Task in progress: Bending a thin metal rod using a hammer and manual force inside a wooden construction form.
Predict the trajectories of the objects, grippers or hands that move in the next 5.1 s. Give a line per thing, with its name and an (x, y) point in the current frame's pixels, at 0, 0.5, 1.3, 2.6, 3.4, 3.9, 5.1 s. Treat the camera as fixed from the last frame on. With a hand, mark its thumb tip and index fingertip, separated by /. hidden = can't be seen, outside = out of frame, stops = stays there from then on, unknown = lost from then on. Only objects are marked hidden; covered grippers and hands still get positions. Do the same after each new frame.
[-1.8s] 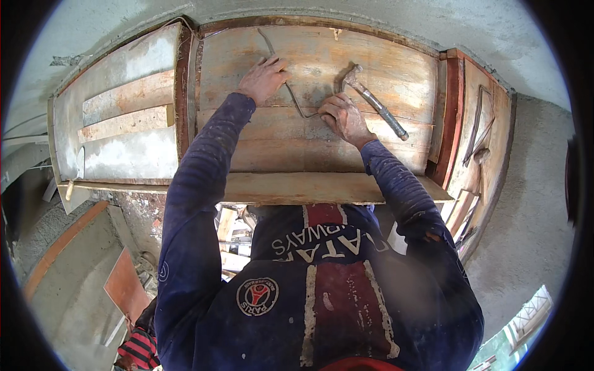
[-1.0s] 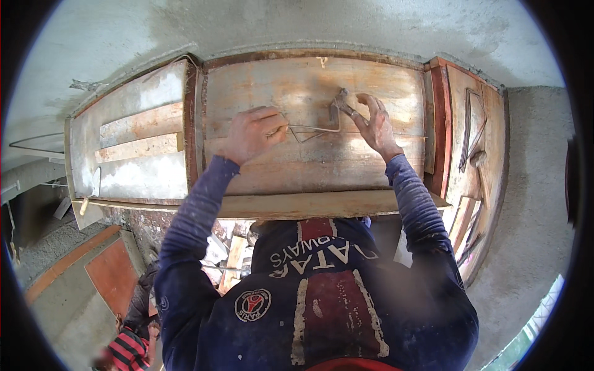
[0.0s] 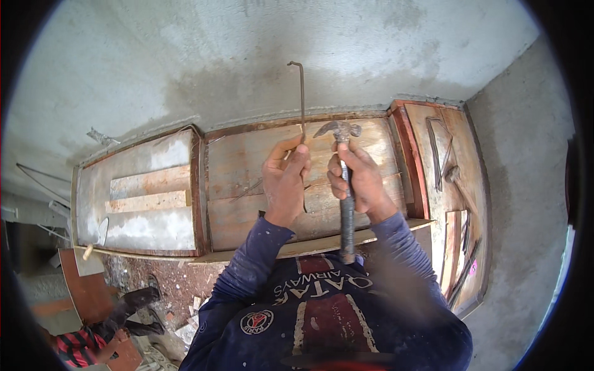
claw hammer with black grip: (345, 181) (339, 196) (342, 191) (332, 183) (324, 183) (329, 178) (365, 208)
thin bent metal rod: (303, 134) (321, 148) (297, 176) (350, 129) (346, 152) (340, 164) (310, 193)
left hand: (304, 147)/(302, 140) (325, 159)/(324, 154) (251, 135)/(271, 144) (259, 142)/(281, 159) (264, 138)/(284, 158) (269, 141)/(285, 164) (306, 129)/(291, 146)
right hand: (343, 143)/(336, 150) (339, 152)/(331, 162) (323, 177)/(333, 170) (359, 127)/(337, 145) (342, 128)/(336, 145) (352, 124)/(339, 141) (332, 176)/(335, 190)

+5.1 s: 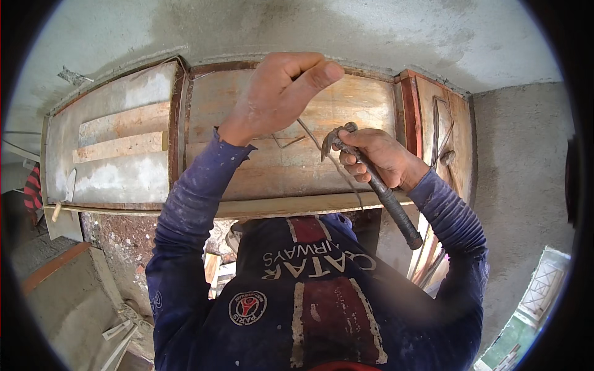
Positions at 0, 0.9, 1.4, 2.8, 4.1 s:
claw hammer with black grip: (368, 173) (354, 162) (348, 163) (344, 158) (350, 154)
thin bent metal rod: (320, 147) (316, 141) (325, 148) (307, 132) (317, 132)
left hand: (342, 72)/(310, 89) (351, 72)/(309, 88) (360, 89)/(334, 95) (333, 67)/(312, 75) (336, 95)/(331, 99)
right hand: (342, 132)/(343, 149) (329, 117)/(330, 140) (327, 117)/(324, 139) (322, 103)/(321, 137) (334, 97)/(331, 129)

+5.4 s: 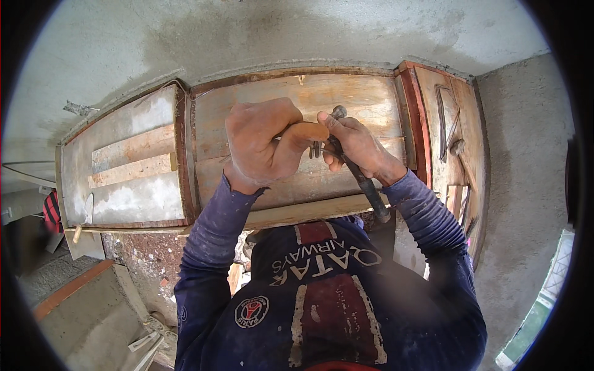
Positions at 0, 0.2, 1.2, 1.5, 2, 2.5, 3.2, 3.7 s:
claw hammer with black grip: (351, 164) (351, 164) (322, 156) (306, 152) (314, 153) (332, 166) (337, 193) (341, 187)
thin bent metal rod: (313, 147) (312, 146) (283, 140) (275, 144) (290, 139) (288, 148) (288, 180) (284, 178)
left hand: (332, 133)/(296, 129) (329, 129)/(295, 126) (275, 101)/(261, 140) (279, 113)/(258, 151) (306, 102)/(294, 140) (253, 75)/(246, 131) (226, 112)/(229, 164) (226, 128)/(233, 161)
right hand: (321, 111)/(327, 147) (322, 110)/(324, 143) (289, 114)/(300, 142) (274, 124)/(284, 147) (280, 126)/(287, 149) (293, 168)/(299, 151) (304, 195)/(311, 179) (301, 185)/(307, 168)

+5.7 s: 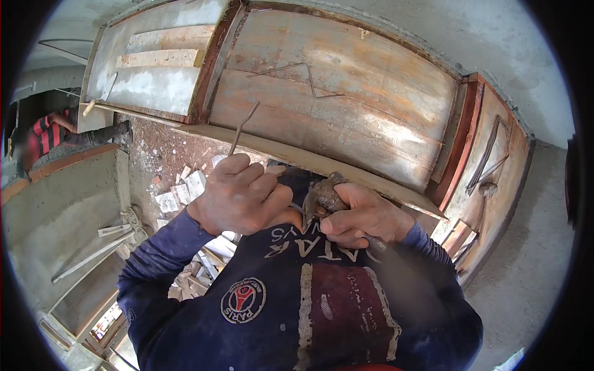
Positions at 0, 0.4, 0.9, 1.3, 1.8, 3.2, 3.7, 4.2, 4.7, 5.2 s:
claw hammer with black grip: (357, 225) (363, 221) (377, 216) (382, 219) (382, 220) (376, 218) (385, 199) (370, 188) (373, 163) (378, 86)
thin bent metal rod: (299, 209) (302, 200) (306, 181) (300, 178) (301, 184) (307, 183) (307, 130) (302, 120) (285, 86) outside
left hand: (297, 213)/(265, 200) (312, 208)/(270, 195) (309, 167)/(311, 125) (262, 68)/(254, 115) (227, 74)/(234, 128) (222, 124)/(239, 153) (218, 3)/(227, 52) outside/(221, 37) (148, 30)/(170, 59) (212, 32)/(229, 46)
right hand: (323, 226)/(330, 224) (330, 217)/(329, 216) (336, 200)/(340, 197) (342, 200)/(345, 197) (343, 202)/(344, 200) (345, 192)/(341, 188) (358, 156)/(357, 151) (347, 158)/(337, 133) (345, 127)/(332, 96) (355, 14)/(354, 5)

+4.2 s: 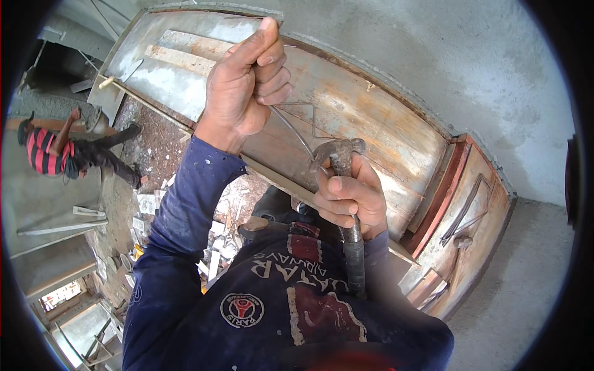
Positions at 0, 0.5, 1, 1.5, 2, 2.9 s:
claw hammer with black grip: (350, 213) (355, 187) (370, 128) (390, 138) (369, 152) (367, 165)
thin bent metal rod: (304, 144) (298, 113) (332, 44) (353, 64) (348, 76) (320, 59)
left hand: (263, 21)/(259, 61) (202, 32)/(212, 64) (246, 54)/(258, 71) (275, 55)/(288, 68) (252, 27)/(268, 42) (219, 45)/(234, 53)
right hand: (334, 185)/(330, 163) (338, 155)/(333, 129) (364, 68)/(365, 61) (387, 74)/(382, 74) (379, 91)/(363, 95) (358, 115)/(353, 123)

